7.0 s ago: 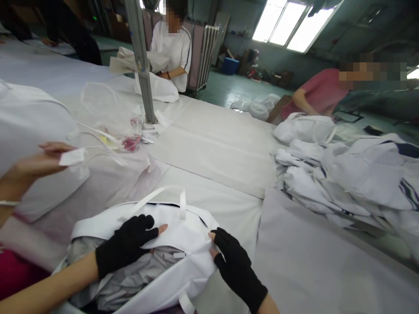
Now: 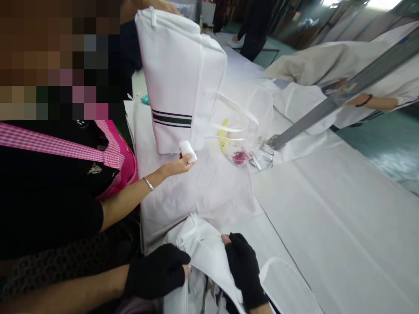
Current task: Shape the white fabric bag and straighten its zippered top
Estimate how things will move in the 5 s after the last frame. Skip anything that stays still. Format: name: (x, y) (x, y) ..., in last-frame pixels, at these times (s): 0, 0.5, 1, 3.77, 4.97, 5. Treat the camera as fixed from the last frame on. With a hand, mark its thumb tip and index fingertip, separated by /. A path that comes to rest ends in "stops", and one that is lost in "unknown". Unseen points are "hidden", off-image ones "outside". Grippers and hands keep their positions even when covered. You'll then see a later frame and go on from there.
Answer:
white fabric zippered bag: (206, 275) (193, 297) (184, 298) outside outside outside
left hand: (184, 262)/(186, 262) (177, 253)/(173, 269) (177, 240)/(170, 243) (180, 261)/(174, 262) unknown
right hand: (226, 234)/(223, 239) (182, 260)/(183, 255) (187, 259)/(184, 257) outside unknown

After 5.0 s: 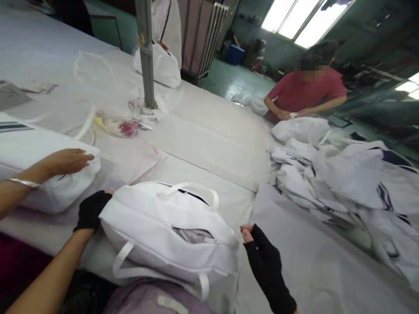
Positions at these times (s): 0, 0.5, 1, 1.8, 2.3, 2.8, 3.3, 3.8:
white fabric zippered bag: (169, 233) (173, 238) (184, 245) (202, 243) (204, 244) (202, 238) (206, 233) (203, 235)
right hand: (236, 233)/(236, 235) (231, 241)/(231, 238) (249, 247)/(237, 250) (249, 243)/(237, 245) (247, 244)/(239, 248) (234, 230)/(232, 239) (238, 225)/(237, 235) (239, 239)/(233, 240)

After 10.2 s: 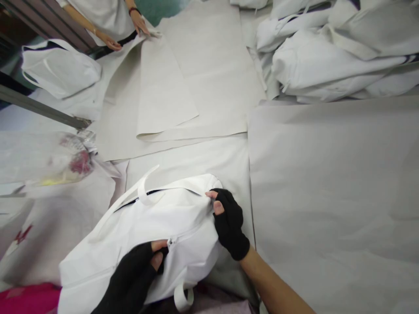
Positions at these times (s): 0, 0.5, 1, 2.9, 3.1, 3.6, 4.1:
white fabric zippered bag: (144, 246) (149, 239) (145, 231) (127, 244) (114, 267) (104, 272) (119, 257)
right hand: (219, 203)/(210, 196) (216, 214)/(208, 209) (213, 212)/(204, 210) (213, 225)/(219, 227) (211, 210)/(217, 218) (199, 216)/(211, 228) (199, 205)/(211, 210)

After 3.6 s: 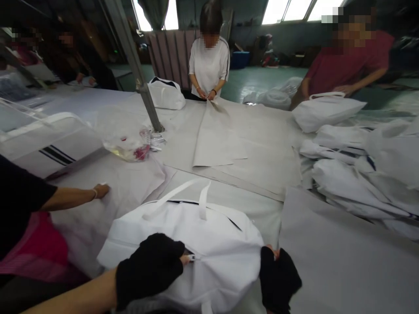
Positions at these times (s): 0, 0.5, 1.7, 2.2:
white fabric zippered bag: (183, 251) (181, 248) (159, 253) (153, 259)
left hand: (183, 257)/(179, 262) (194, 245)/(188, 252) (118, 220)/(125, 218) (116, 222)/(124, 220)
right hand: (263, 248)/(267, 264) (254, 241)/(260, 251) (187, 253)/(196, 250) (153, 255)/(161, 260)

